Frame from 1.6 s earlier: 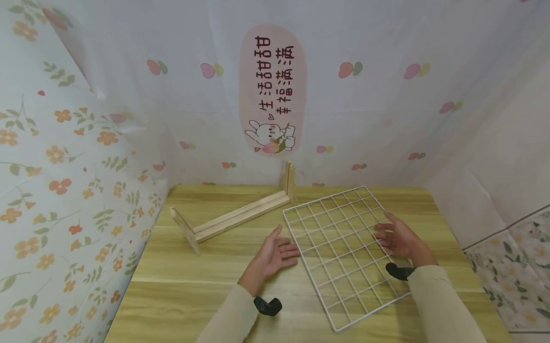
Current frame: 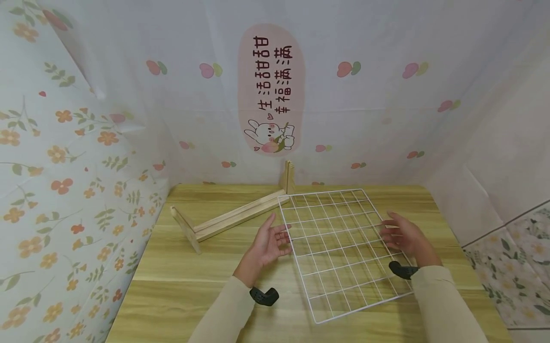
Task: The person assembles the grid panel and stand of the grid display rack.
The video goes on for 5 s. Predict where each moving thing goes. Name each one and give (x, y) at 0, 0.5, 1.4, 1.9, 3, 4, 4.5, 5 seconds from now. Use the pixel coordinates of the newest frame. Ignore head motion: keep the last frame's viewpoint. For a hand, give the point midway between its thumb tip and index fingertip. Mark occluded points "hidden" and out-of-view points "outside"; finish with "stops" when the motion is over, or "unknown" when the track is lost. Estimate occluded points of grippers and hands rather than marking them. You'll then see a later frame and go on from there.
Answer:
white wire grid panel: (348, 248) (348, 247) (347, 247) (343, 240) (340, 224) (340, 212) stops
left hand: (286, 220) (287, 220) (290, 222) (291, 222) (284, 214) (282, 207) stops
right hand: (388, 219) (397, 220) (395, 221) (395, 217) (399, 211) (403, 204) stops

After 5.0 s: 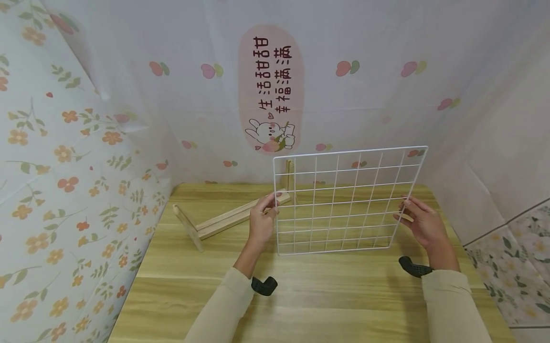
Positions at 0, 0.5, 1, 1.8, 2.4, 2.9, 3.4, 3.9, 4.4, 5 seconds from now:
right hand: (408, 201) (409, 201) (412, 202) (416, 197) (420, 188) (389, 192) (372, 189) (361, 184) stops

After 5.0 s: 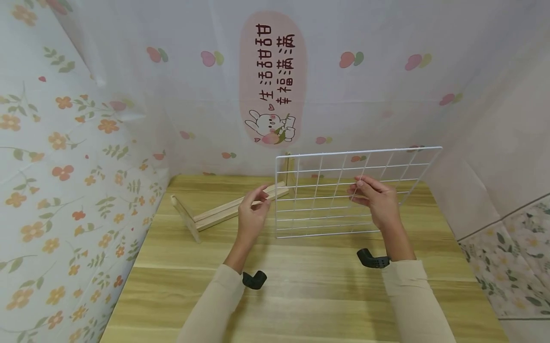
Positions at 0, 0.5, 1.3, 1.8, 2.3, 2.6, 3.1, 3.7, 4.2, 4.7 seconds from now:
white wire grid panel: (345, 198) (348, 199) (349, 199) (350, 198) (351, 198) (351, 198) (352, 199) (351, 192) (351, 181) (341, 173)
wooden rack stand: (242, 207) (242, 207) (242, 207) (242, 207) (242, 207) (242, 207) (241, 205) (243, 205) (249, 205) (263, 206)
left hand: (271, 194) (243, 193) (170, 196) (171, 203) (177, 205) (179, 205) (180, 205) (181, 203) (189, 202) (206, 201)
right hand: (359, 181) (362, 182) (362, 182) (363, 181) (364, 182) (364, 182) (365, 182) (365, 175) (365, 164) (356, 154)

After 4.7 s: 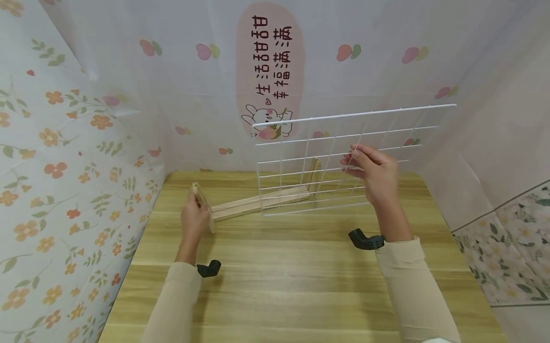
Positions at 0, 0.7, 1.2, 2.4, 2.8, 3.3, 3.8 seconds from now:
white wire grid panel: (339, 168) (319, 158) (316, 149) (308, 125) (304, 118) (302, 113) (301, 113)
wooden rack stand: (261, 202) (269, 202) (273, 202) (284, 202) (287, 202) stops
left hand: (203, 197) (212, 192) (217, 190) (231, 182) stops
right hand: (354, 149) (341, 132) (337, 124) (333, 95) (326, 87) (324, 79) (323, 79)

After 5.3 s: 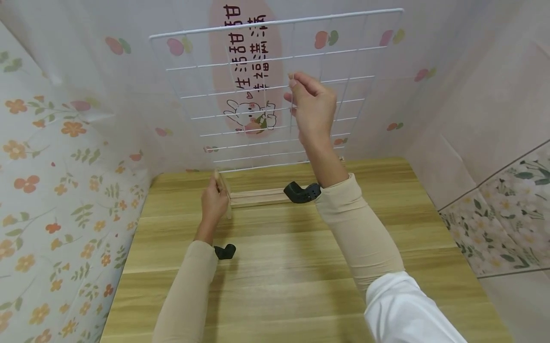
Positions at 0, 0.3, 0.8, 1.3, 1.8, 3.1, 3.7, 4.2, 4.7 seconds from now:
white wire grid panel: (277, 108) (279, 110) (278, 112) (278, 115) (278, 118) (279, 119) (280, 122) (279, 127) (280, 132)
left hand: (221, 179) (222, 179) (210, 158) (197, 125) (205, 131) (202, 133) (204, 135) (206, 140) (209, 144)
right hand: (293, 75) (296, 78) (295, 80) (296, 84) (294, 87) (353, 91) (367, 98) (360, 103) (359, 109)

